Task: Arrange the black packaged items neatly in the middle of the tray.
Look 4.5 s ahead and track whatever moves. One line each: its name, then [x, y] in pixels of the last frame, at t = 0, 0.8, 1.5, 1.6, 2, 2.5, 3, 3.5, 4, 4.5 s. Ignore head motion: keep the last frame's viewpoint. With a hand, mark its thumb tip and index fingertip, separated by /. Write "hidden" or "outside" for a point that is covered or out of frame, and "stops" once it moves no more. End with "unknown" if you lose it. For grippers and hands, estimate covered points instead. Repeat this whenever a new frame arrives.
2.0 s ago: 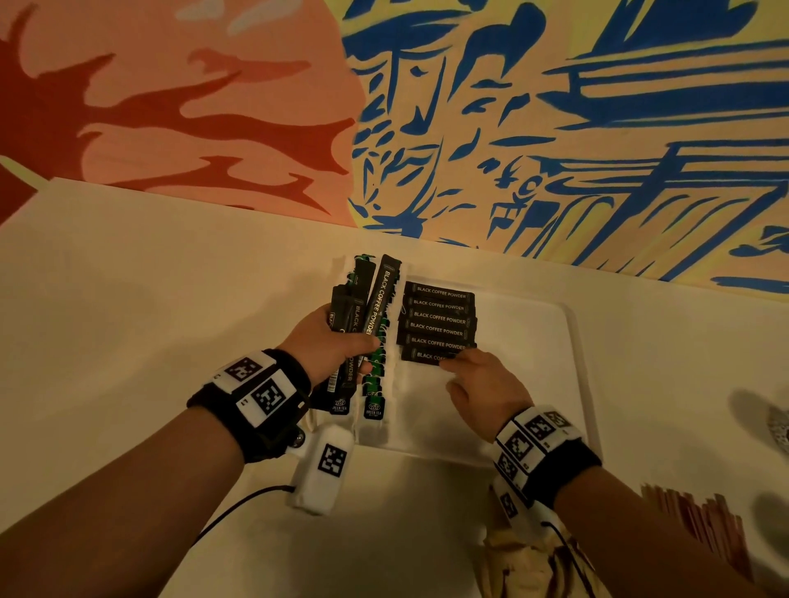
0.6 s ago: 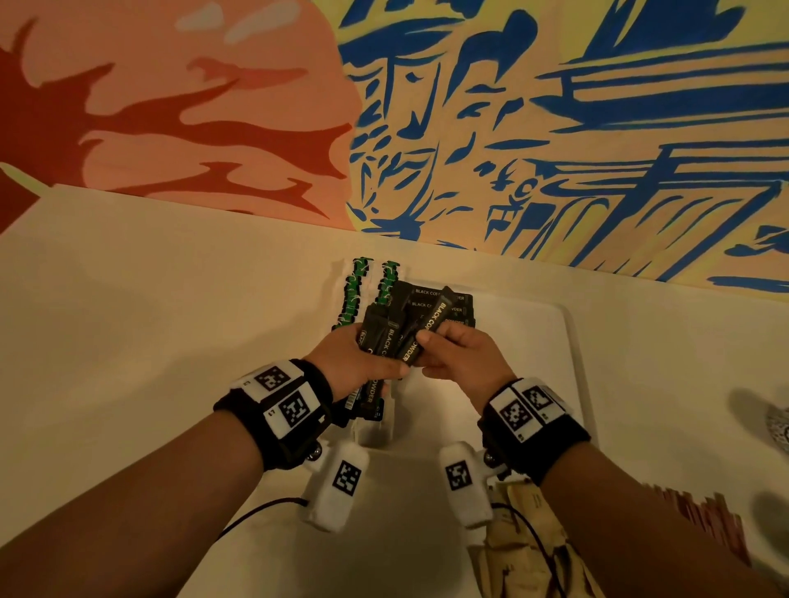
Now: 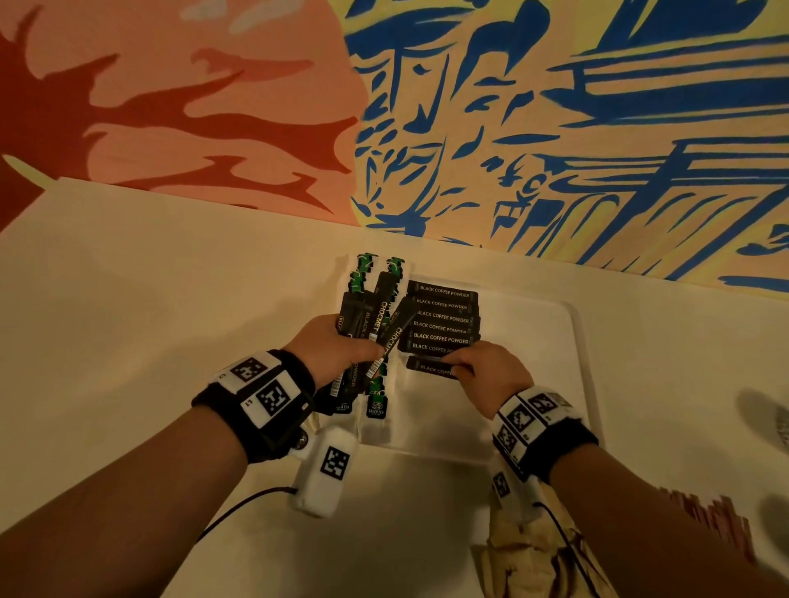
bunch of black coffee sachets: [353, 346] [359, 342] [365, 361] [362, 358] [352, 344] [358, 350] [356, 350] [357, 354] [369, 376] [340, 381]
black coffee sachet: [391, 335] [397, 353] [431, 348] [440, 347] [422, 359] [503, 373] [442, 390] [433, 380] hidden hidden
black coffee sachet: hidden hidden hidden hidden hidden hidden hidden hidden [414, 372] [402, 396]
left hand: [383, 350]/[380, 343] [389, 352]/[385, 342] [401, 361]/[406, 363] [396, 368]/[396, 361] [379, 356]/[376, 342] [381, 359]/[383, 353] [389, 356]/[380, 351] [384, 354]/[380, 354] [403, 379]/[402, 374] [375, 374]/[375, 370]
right hand: [456, 361]/[440, 353] [444, 372]/[429, 357] [447, 343]/[440, 330] [448, 345]/[440, 335] [455, 358]/[445, 342] [497, 340]/[495, 327] [460, 368]/[450, 360] [455, 381]/[444, 376] [432, 380]/[427, 339] [419, 401]/[395, 393]

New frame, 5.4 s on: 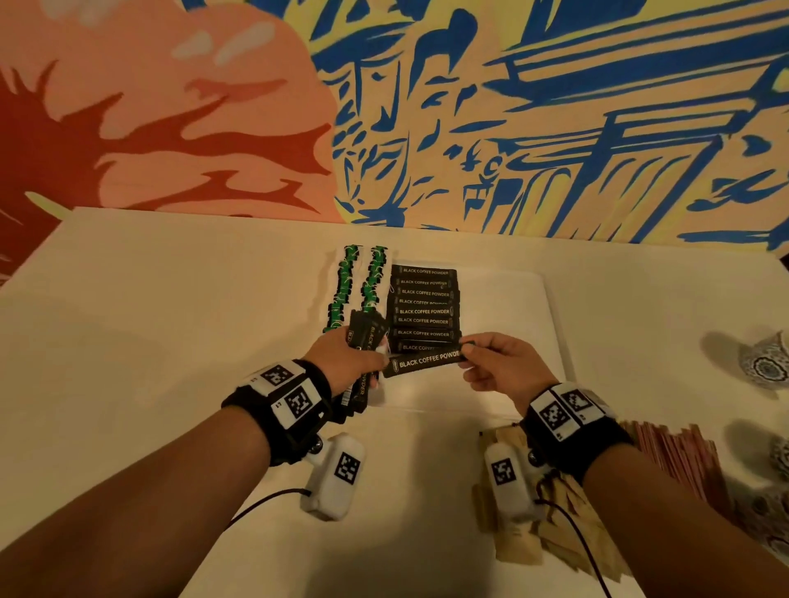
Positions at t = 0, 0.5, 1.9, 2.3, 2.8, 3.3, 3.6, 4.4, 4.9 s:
bunch of black coffee sachets: [359, 361] [352, 358] [379, 365] [357, 350] [347, 357] [352, 359] [352, 359] [360, 363] [348, 359]
black coffee sachet: hidden hidden [413, 351] [431, 354] [421, 377] [420, 369] stops
black coffee sachet: hidden hidden hidden hidden hidden hidden [379, 352] [423, 342] [421, 381]
left hand: [386, 359]/[385, 349] [377, 350]/[375, 350] [407, 359]/[408, 345] [392, 319]/[382, 338] [370, 337]/[372, 339] [374, 345]/[381, 338] [386, 346]/[382, 340] [390, 341]/[390, 341] [366, 349]/[366, 344]
right hand: [466, 347]/[459, 344] [457, 353]/[468, 344] [421, 339]/[418, 333] [431, 348]/[417, 340] [436, 372]/[426, 365] [434, 375]/[425, 365] [434, 372]/[425, 364] [434, 351]/[424, 345] [439, 377]/[433, 368]

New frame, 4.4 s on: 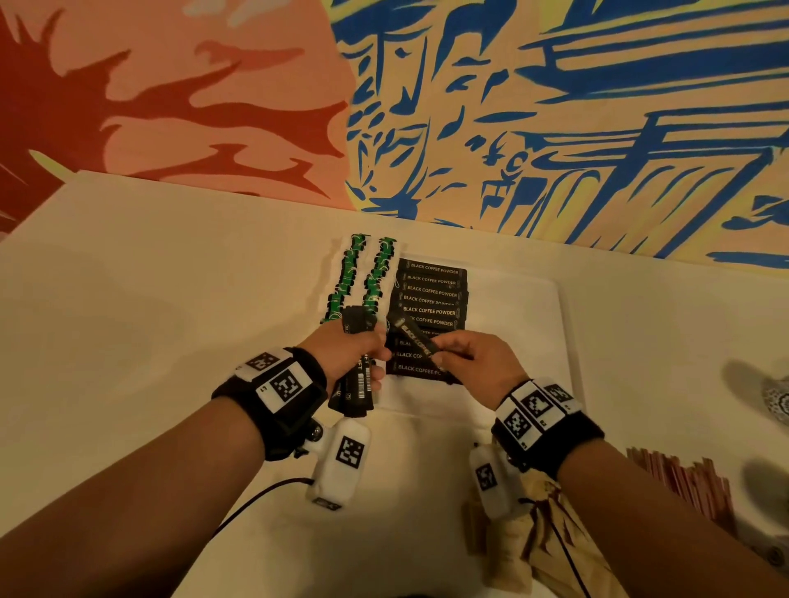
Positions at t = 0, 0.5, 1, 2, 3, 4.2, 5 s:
bunch of black coffee sachets: [355, 360] [342, 355] [352, 358] [354, 361] [344, 377] hidden hidden
black coffee sachet: [424, 344] [418, 384] [418, 380] [415, 382] hidden [426, 381] [426, 381]
black coffee sachet: hidden hidden [368, 343] [362, 352] [381, 355] [419, 390] [427, 394]
black coffee sachet: hidden hidden hidden hidden hidden [348, 356] [405, 361]
left hand: [389, 340]/[389, 340] [362, 346]/[363, 341] [377, 342]/[378, 344] [382, 336]/[384, 339] [390, 350]/[390, 353] [358, 333]/[370, 330] [383, 335]/[390, 347]
right hand: [435, 355]/[425, 347] [438, 382]/[433, 371] [436, 375]/[434, 367] [428, 379]/[420, 374] [388, 379]/[389, 377] [443, 389]/[435, 378] [432, 367]/[421, 357]

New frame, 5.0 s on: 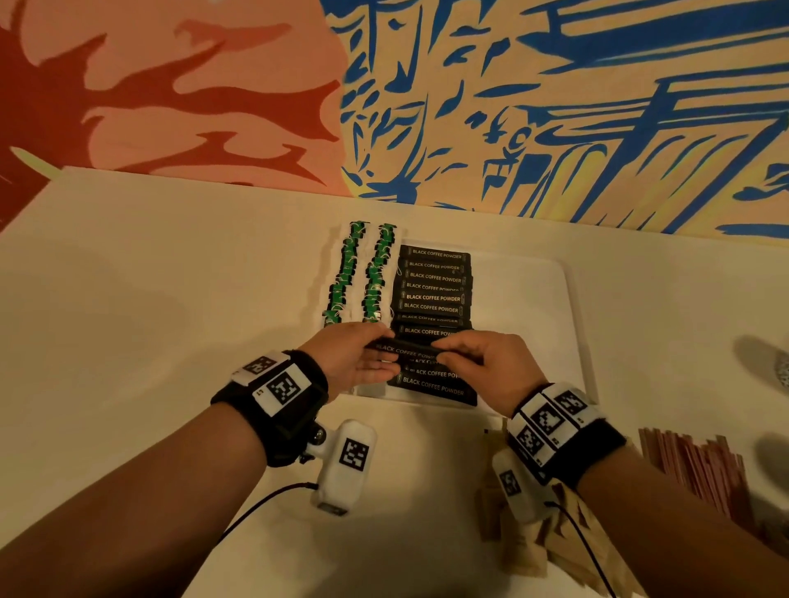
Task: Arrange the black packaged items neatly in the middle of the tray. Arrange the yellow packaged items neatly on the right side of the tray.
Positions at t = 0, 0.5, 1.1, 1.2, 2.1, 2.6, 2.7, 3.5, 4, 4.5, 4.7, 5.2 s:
black coffee sachet: [412, 351] [421, 403] [433, 397] stops
pile of yellow packets: [542, 518] [542, 518] [542, 518] [542, 518] [542, 518] [542, 518] [542, 518] [542, 518] [542, 518] [542, 518] [542, 518] [544, 480]
left hand: [388, 325]/[396, 338] [399, 348]/[406, 345] [411, 379]/[423, 372] [413, 377]/[423, 368] [436, 378]/[441, 343] [459, 389]/[444, 332] [460, 389]/[444, 330] [464, 362]/[445, 307] [460, 342]/[438, 294] [462, 346]/[453, 299] [486, 392]/[495, 350] [509, 553]/[551, 467]
right hand: [439, 356]/[428, 346] [454, 391]/[443, 386] [456, 391]/[458, 383] [457, 387]/[461, 379] [484, 366]/[484, 331] [484, 357]/[479, 325] [491, 354]/[484, 319] [486, 331]/[482, 297] [482, 299]/[482, 267] [485, 304]/[479, 272] [512, 361]/[496, 334] [526, 532]/[577, 445]

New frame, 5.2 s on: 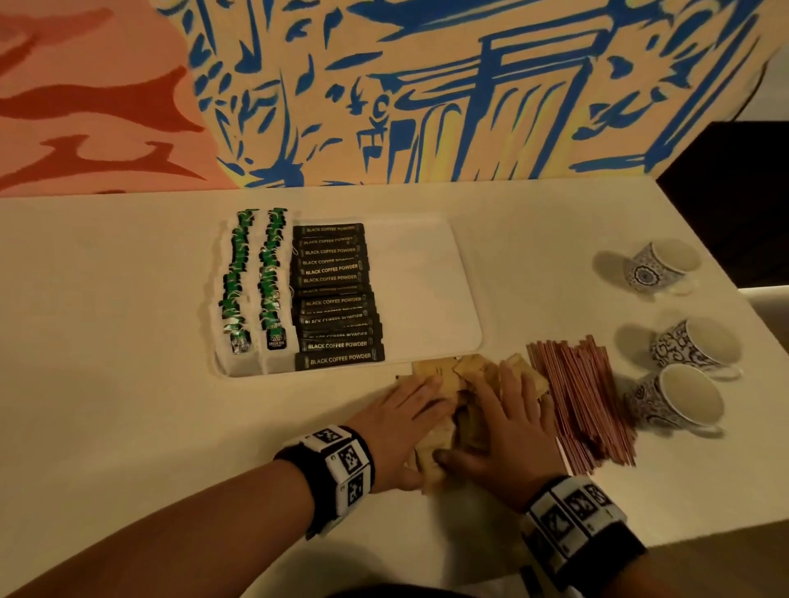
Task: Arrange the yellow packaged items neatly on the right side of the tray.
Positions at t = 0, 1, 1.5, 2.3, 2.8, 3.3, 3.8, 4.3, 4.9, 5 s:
pile of yellow packets: [466, 413] [383, 434] [395, 438] [366, 427] [381, 425] [381, 428] [371, 424] [365, 426] stops
red stir stick: hidden [544, 435] [529, 409] [432, 379] [437, 382] [480, 377] [493, 397] stops
small bunch of yellow packets: hidden hidden hidden hidden hidden hidden hidden [379, 412] [434, 380] [437, 374]
left hand: [431, 476]/[455, 393] [366, 475]/[365, 382] [346, 501]/[338, 380] [311, 451]/[311, 384] [375, 444]/[401, 395] [347, 441]/[340, 365] [350, 456]/[337, 385] [351, 432]/[349, 395] [392, 466]/[404, 430] [389, 490]/[420, 439]
right hand: [438, 451]/[474, 368] [371, 491]/[361, 401] [486, 509]/[491, 430] [414, 458]/[411, 401] [456, 397]/[449, 385] [469, 398]/[472, 387] [374, 441]/[403, 384] [371, 425]/[371, 399] [438, 394]/[429, 362] [445, 383]/[436, 351]

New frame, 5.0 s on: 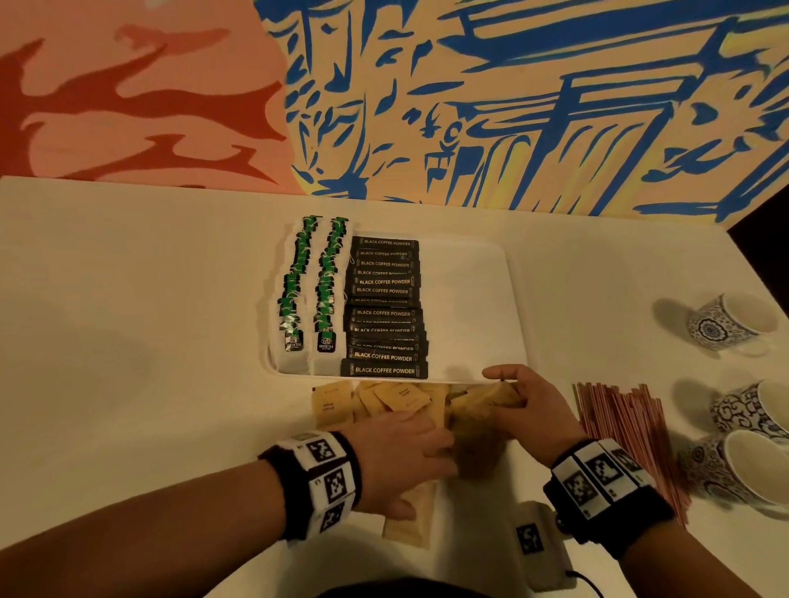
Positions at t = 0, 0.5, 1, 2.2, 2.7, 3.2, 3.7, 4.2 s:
small bunch of yellow packets: [481, 399] [488, 399] [493, 390] [400, 359] [393, 338] [394, 331] [393, 294] [393, 270]
yellow packet: hidden hidden hidden [426, 326] [432, 298] [417, 306] [455, 261] [432, 247]
left hand: [422, 511]/[457, 464] [418, 516]/[451, 477] [413, 491]/[447, 458] [409, 339]/[412, 338] [396, 311]/[397, 316] [407, 309]/[409, 301] [389, 279]/[391, 274] [388, 258]/[389, 254]
right hand: [488, 411]/[483, 376] [495, 406]/[493, 372] [498, 388]/[499, 360] [433, 328]/[428, 327] [440, 301]/[438, 292] [435, 307]/[426, 285] [460, 262]/[462, 257] [439, 240]/[444, 245]

